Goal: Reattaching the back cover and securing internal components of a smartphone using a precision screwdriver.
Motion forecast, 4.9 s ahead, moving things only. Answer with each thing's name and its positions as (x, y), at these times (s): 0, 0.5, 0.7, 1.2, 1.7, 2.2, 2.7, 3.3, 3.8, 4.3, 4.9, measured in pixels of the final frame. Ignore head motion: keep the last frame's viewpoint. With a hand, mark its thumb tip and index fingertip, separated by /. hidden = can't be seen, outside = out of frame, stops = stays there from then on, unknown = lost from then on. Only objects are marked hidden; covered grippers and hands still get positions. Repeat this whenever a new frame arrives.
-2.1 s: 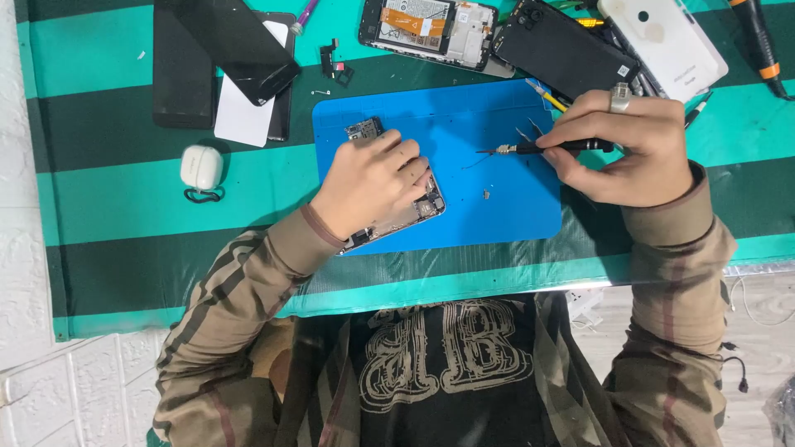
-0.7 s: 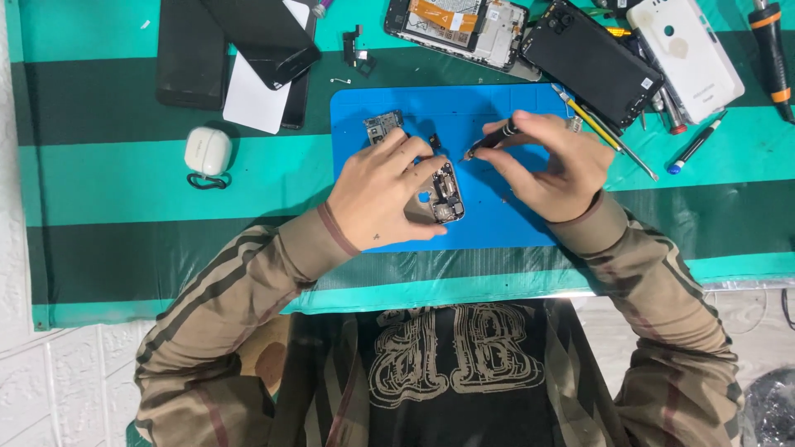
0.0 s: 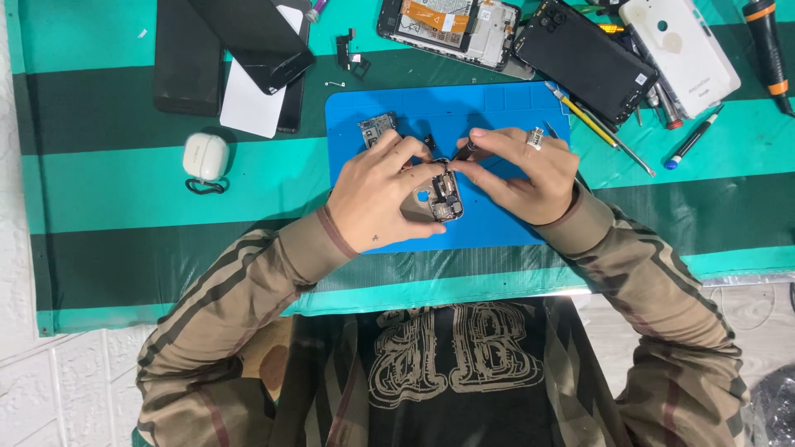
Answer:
black precision screwdriver: (465, 151) (456, 161) (453, 163) (457, 156) (453, 164) (461, 163) (466, 160) (461, 161) (458, 166) (461, 160) (460, 154)
left hand: (448, 227)/(439, 171) (449, 226)/(440, 174) (450, 225)/(439, 173) (447, 225)/(439, 162) (444, 173)/(461, 169) (417, 165)/(451, 128) (421, 167)/(442, 112) (429, 173)/(450, 103) (421, 188)/(456, 108) (418, 171)/(454, 114) (387, 155)/(423, 155)
right hand: (458, 164)/(470, 133) (451, 171)/(460, 154) (447, 174)/(453, 157) (447, 164)/(458, 137) (467, 185)/(455, 163) (477, 181)/(467, 156) (491, 169)/(478, 142) (493, 180)/(472, 146) (484, 187)/(466, 155) (463, 176)/(473, 149) (449, 159)/(460, 136)

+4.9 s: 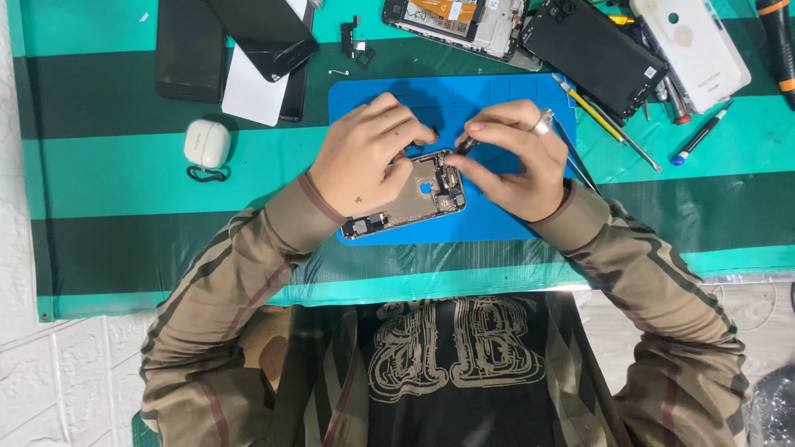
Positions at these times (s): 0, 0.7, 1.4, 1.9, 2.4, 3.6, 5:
black precision screwdriver: (466, 145) (479, 133) (512, 108) (521, 111) (532, 120) (536, 133) (536, 139)
left hand: (391, 146)/(427, 146) (423, 157)/(437, 155) (440, 146)/(437, 146) (445, 158)/(447, 153) (449, 172)/(454, 163) (454, 173)/(455, 163) (457, 172)/(460, 164)
right hand: (454, 151)/(466, 126) (473, 143)/(493, 101) (509, 113)/(562, 67) (512, 121)/(572, 71) (523, 126)/(586, 82) (523, 140)/(591, 103) (519, 143)/(598, 116)

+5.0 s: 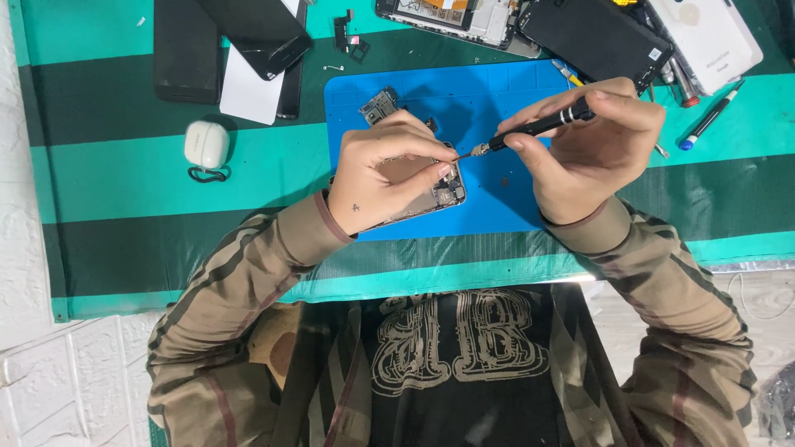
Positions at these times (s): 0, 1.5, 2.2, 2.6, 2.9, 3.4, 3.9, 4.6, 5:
black precision screwdriver: (529, 129) (569, 110) (580, 107) (576, 106) (573, 106) (567, 106) (558, 109) (498, 132) (478, 137)
left hand: (452, 165)/(454, 157) (433, 122)/(435, 118) (454, 149)/(444, 152) (452, 145)/(443, 148) (455, 162)/(442, 151) (449, 153)/(444, 153) (448, 152)/(442, 148) (423, 160)/(439, 152) (424, 155)/(437, 151)
right hand: (513, 134)/(590, 104) (554, 111)/(645, 82) (561, 106)/(658, 76) (558, 102)/(648, 76) (558, 104)/(646, 74) (554, 106)/(642, 73) (542, 102)/(625, 75) (478, 137)/(530, 107) (457, 150)/(491, 126)

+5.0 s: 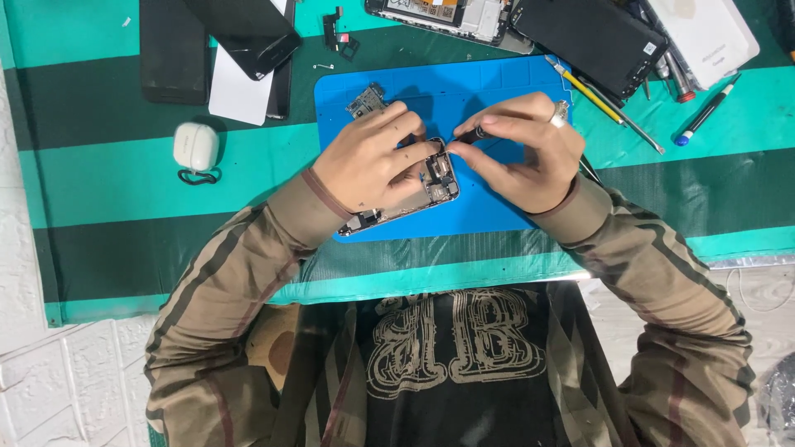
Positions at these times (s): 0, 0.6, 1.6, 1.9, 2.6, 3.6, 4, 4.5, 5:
black precision screwdriver: (470, 135) (456, 140) (445, 141) (440, 142) (441, 142) (454, 130) (459, 120) stops
right hand: (450, 149)/(482, 125) (446, 147)/(463, 125) (443, 149)/(441, 131) (440, 148)/(438, 129) (440, 146)/(440, 135) (452, 134)/(462, 113) (455, 124)/(469, 96) (452, 123)/(465, 98) (447, 124)/(460, 101)

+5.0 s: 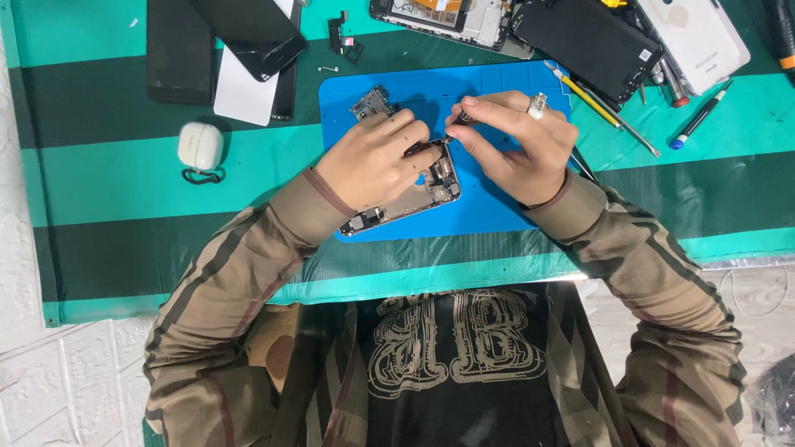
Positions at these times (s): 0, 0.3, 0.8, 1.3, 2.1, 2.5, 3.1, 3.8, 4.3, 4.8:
black precision screwdriver: (461, 122) (461, 121) (462, 119) (452, 130) (452, 128) (457, 128) (447, 134) (448, 132) stops
left hand: (418, 151)/(427, 158) (430, 162)/(427, 160) (437, 144)/(431, 155) stops
right hand: (450, 125)/(464, 102) (450, 125)/(463, 103) (452, 122)/(466, 96) (449, 133)/(454, 114) (448, 132)/(452, 115) (449, 136)/(459, 114) (443, 138)/(445, 124) (446, 134)/(449, 120) (447, 134)/(459, 116) (445, 132)/(448, 115)

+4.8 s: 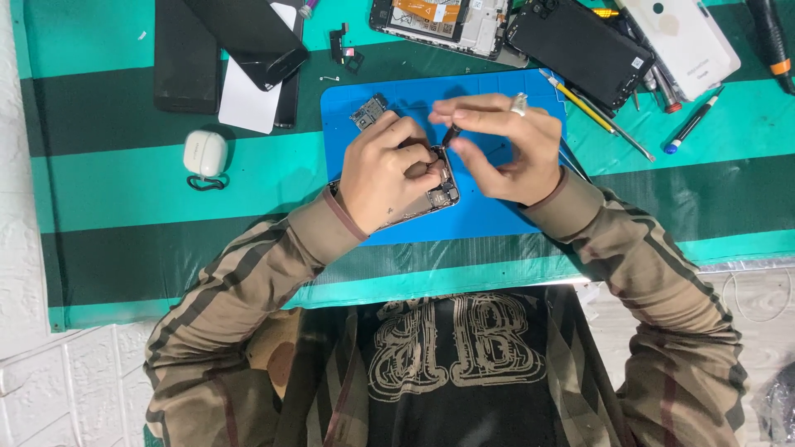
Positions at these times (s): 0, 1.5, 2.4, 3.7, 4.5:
black precision screwdriver: (451, 134) (454, 137) (454, 138) (505, 125) (539, 124)
open silver iPhone housing: (397, 192) (398, 191) (397, 191) (397, 186) (388, 177)
left hand: (439, 154)/(427, 162) (440, 213)/(431, 138) (443, 210)/(434, 151) (441, 201)/(449, 150) (437, 189)/(441, 157)
right hand: (444, 137)/(447, 120) (453, 135)/(452, 121) (452, 135)/(455, 129) (516, 123)/(542, 101) (556, 122)/(590, 105)

